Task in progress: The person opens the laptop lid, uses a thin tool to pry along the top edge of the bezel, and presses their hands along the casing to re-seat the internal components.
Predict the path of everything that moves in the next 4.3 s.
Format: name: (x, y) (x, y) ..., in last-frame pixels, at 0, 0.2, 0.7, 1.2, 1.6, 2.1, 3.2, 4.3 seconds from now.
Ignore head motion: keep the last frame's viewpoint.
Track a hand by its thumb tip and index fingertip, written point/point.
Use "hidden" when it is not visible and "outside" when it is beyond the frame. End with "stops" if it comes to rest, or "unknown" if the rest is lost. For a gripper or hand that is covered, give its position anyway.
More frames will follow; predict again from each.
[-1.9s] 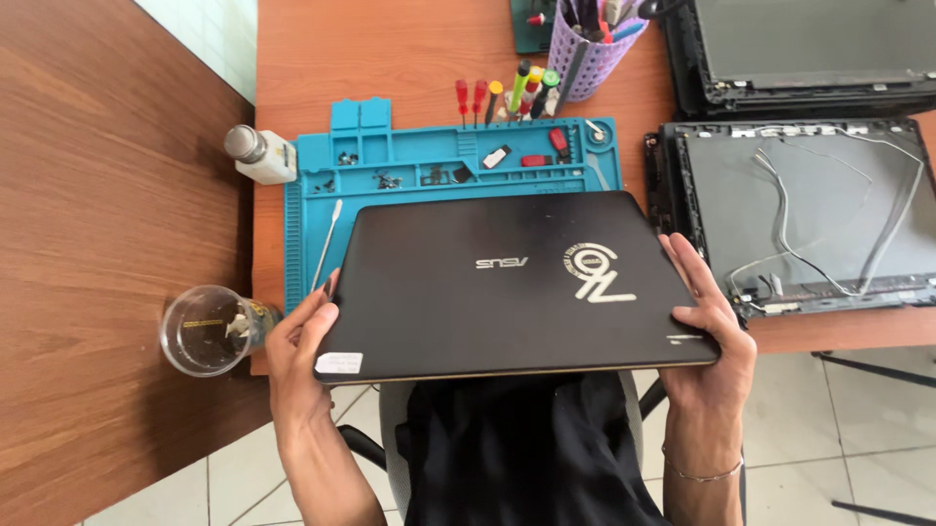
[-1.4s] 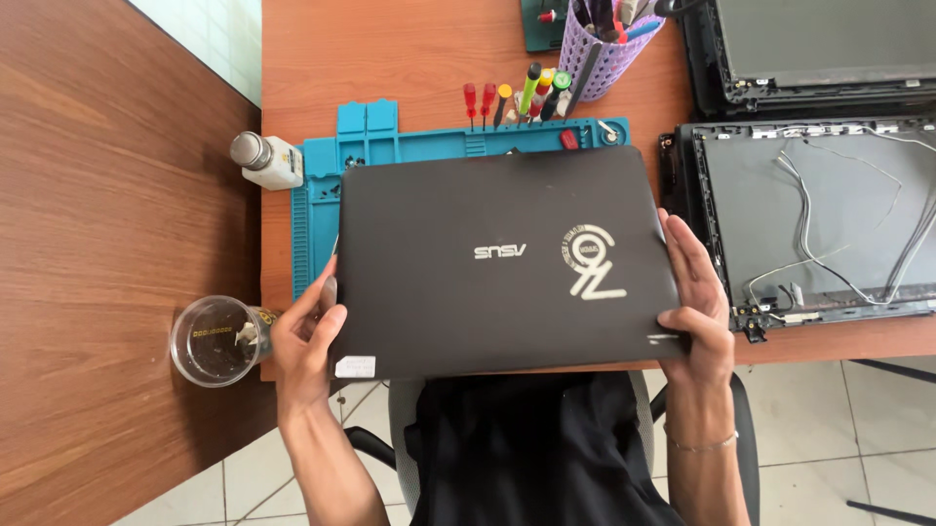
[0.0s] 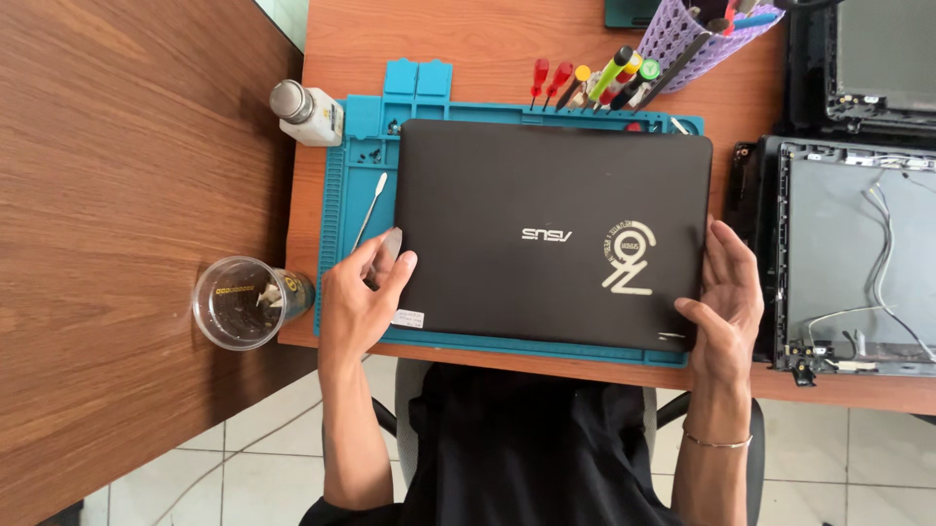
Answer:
ASUS laptop with dark lid and gold keyboard deck: (548, 235) (551, 237) (558, 237) (555, 238) (557, 239) (556, 236) (548, 234) (539, 210)
flat metal pry blade with black handle: (386, 256) (391, 258) (411, 293) (491, 388) (488, 387) (484, 379) (469, 379) (453, 373)
left hand: (410, 256)/(394, 231) (415, 256)/(397, 238) (433, 291)/(415, 263) (487, 364)/(492, 345) (473, 367)/(486, 345) (472, 356)/(477, 338) (460, 363)/(475, 343) (485, 387)/(468, 342)
right hand: (680, 305)/(718, 225) (682, 307)/(718, 227) (580, 353)/(593, 270) (561, 346)/(560, 284) (558, 347)/(560, 292) (567, 349)/(574, 321) (652, 193)/(665, 177) (701, 50)/(719, 11)

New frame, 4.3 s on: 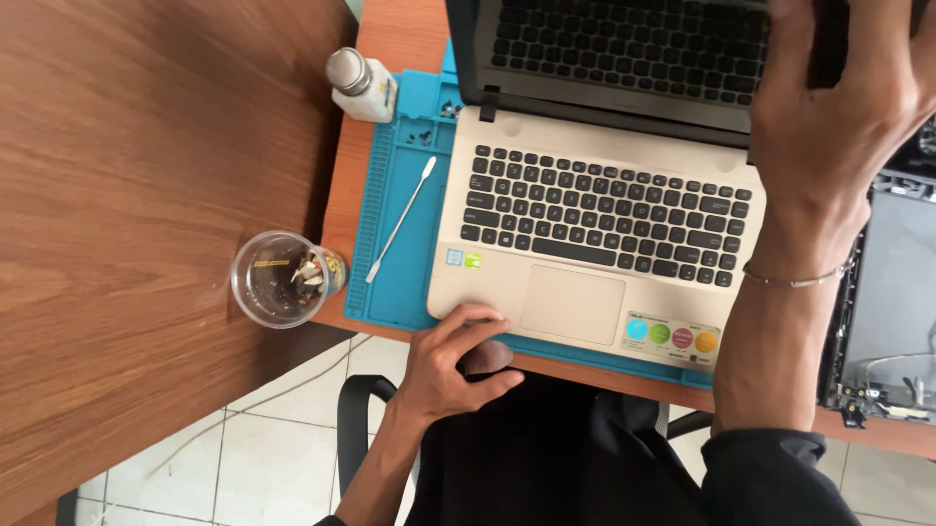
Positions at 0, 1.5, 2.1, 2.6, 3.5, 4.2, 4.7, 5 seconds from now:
flat metal pry blade with black handle: (487, 358) (419, 292) (420, 310) (419, 320) (421, 320) stops
left hand: (518, 375)/(504, 328) (413, 280)/(413, 291) (419, 300)/(418, 309) (416, 311)/(417, 320) (418, 314)/(418, 323) stops
right hand: (794, 46)/(822, 5) (491, 334)/(495, 243) (489, 331)/(491, 245) stops

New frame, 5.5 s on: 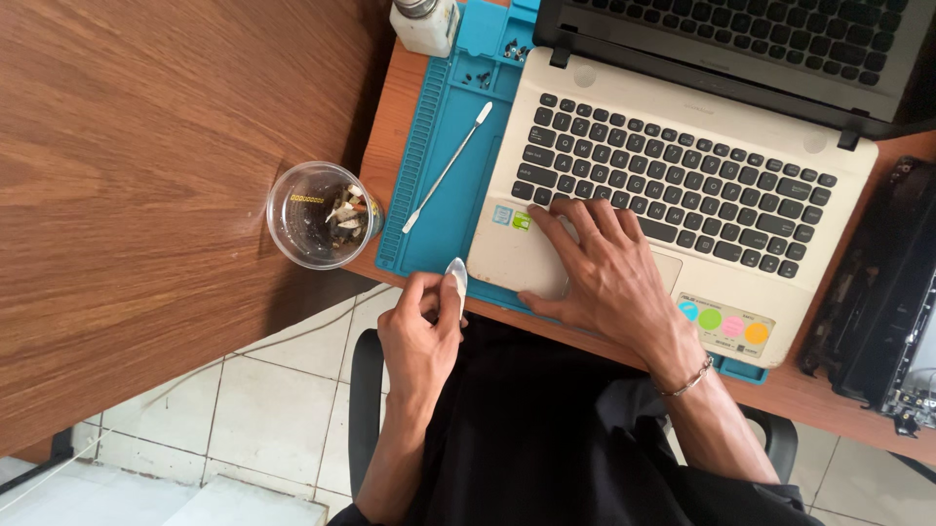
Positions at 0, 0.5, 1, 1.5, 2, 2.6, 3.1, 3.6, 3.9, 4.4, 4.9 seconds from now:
ASUS laptop with dark lid and gold keyboard deck: (674, 161) (675, 160) (677, 160) (675, 160) (676, 161) (675, 166) (679, 170) (678, 179) stops
flat metal pry blade with black handle: (456, 285) (455, 284) (458, 282) (457, 283) (458, 286) (492, 313) (532, 324) (568, 338) (586, 344) stops
left hand: (455, 280)/(452, 288) (455, 280)/(450, 290) (457, 279)/(453, 289) (458, 279)/(453, 288) (455, 281)/(452, 287) (491, 301)/(487, 312) (532, 313)/(526, 326) (570, 328)/(564, 337) (589, 336)/(581, 344) (593, 337)/(585, 344) (595, 335)/(590, 347)
right hand: (520, 298)/(540, 209) (521, 297)/(538, 208) (523, 296)/(540, 209) (522, 296)/(541, 210) (522, 298)/(540, 210) (551, 311)/(557, 231) (579, 316)/(596, 255) (622, 334)/(650, 281) (650, 341)/(680, 295) stops

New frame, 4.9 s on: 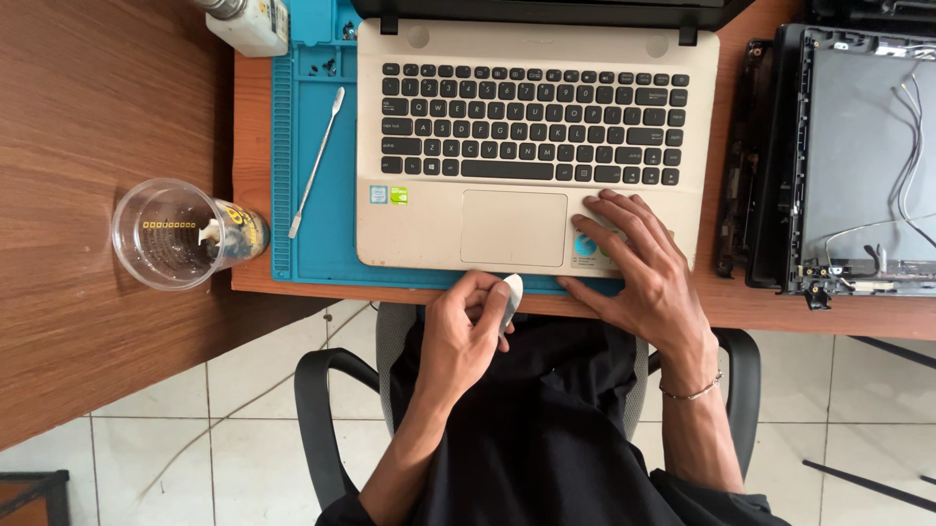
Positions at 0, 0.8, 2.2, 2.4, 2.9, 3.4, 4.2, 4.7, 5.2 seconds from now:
flat metal pry blade with black handle: (510, 300) (514, 299) (495, 300) (498, 301) (506, 299) (506, 298) (503, 303) (488, 299) (478, 299)
left hand: (509, 285)/(512, 298) (506, 284)/(517, 293) (488, 282)/(497, 290) (492, 282)/(498, 290) (503, 283)/(509, 291) (500, 282)/(507, 294) (495, 283)/(505, 291) (480, 278)/(490, 289) (470, 278)/(478, 286)
right hand: (560, 279)/(575, 221) (561, 274)/(573, 216) (526, 277)/(530, 202) stops

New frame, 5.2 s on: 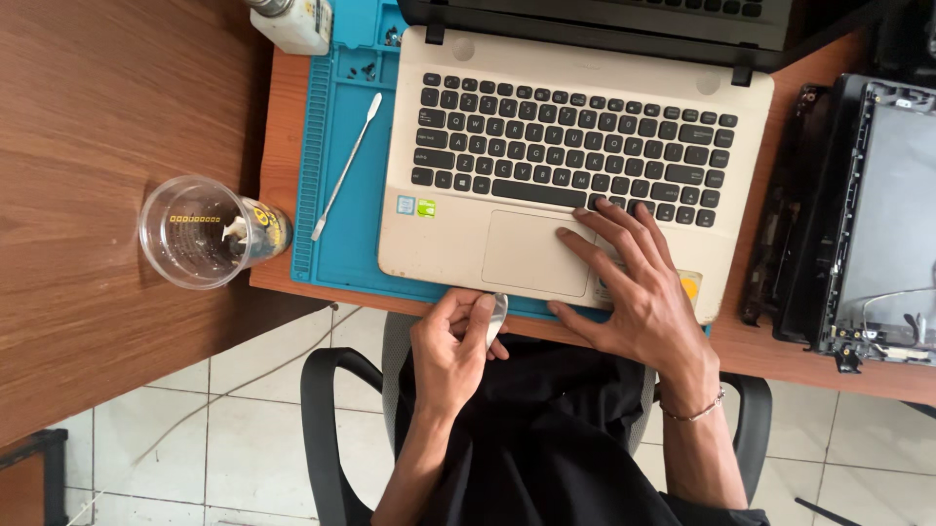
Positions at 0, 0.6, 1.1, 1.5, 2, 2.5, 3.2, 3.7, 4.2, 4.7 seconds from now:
ASUS laptop with dark lid and gold keyboard deck: (576, 134) (572, 136) (571, 136) (570, 130) (572, 116) (575, 112) (567, 101) (571, 99) (566, 123) (564, 117)
flat metal pry blade with black handle: (496, 319) (493, 318) (494, 317) (489, 317) (480, 328) (455, 299) (398, 167) (396, 164) (364, 148) (355, 116)
left hand: (490, 298)/(497, 305) (487, 297)/(494, 303) (486, 297)/(494, 305) (482, 296)/(490, 302) (484, 304)/(481, 324) (455, 282)/(449, 283) (392, 140)/(388, 148) (387, 140)/(385, 142) (353, 125)/(356, 144) (342, 93)/(341, 101)
right hand: (550, 305)/(560, 233) (548, 306)/(557, 235) (547, 303)/(559, 234) (552, 303)/(558, 233) (554, 290)/(571, 225) (681, 168)/(736, 138) (700, 109)/(759, 117) (709, 98)/(766, 103) (720, 95)/(770, 103) (738, 93)/(759, 96)

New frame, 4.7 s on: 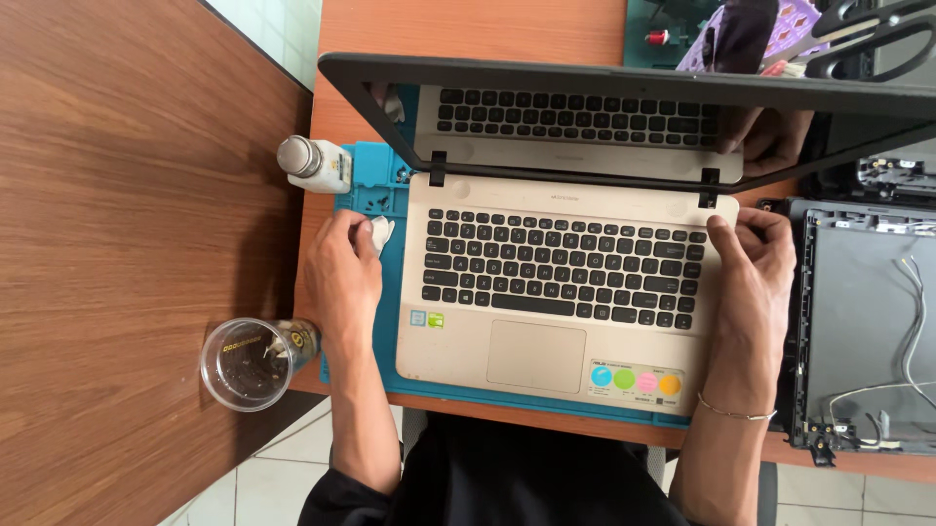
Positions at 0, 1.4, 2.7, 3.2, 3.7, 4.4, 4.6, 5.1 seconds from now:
flat metal pry blade with black handle: (377, 237) (364, 263) stops
left hand: (366, 222)/(365, 226) (491, 204)/(446, 180) (495, 220)/(467, 181) (630, 270)/(647, 239) (688, 259)/(743, 243) (718, 261)/(732, 250) (699, 275)/(724, 254) (710, 257)/(728, 252)
right hand: (717, 219)/(737, 215) (715, 227)/(734, 213) (820, 222)/(741, 213) (836, 230)/(725, 208) (822, 283)/(754, 242) (740, 297)/(751, 267) (704, 309)/(756, 275) (739, 351)/(749, 313)

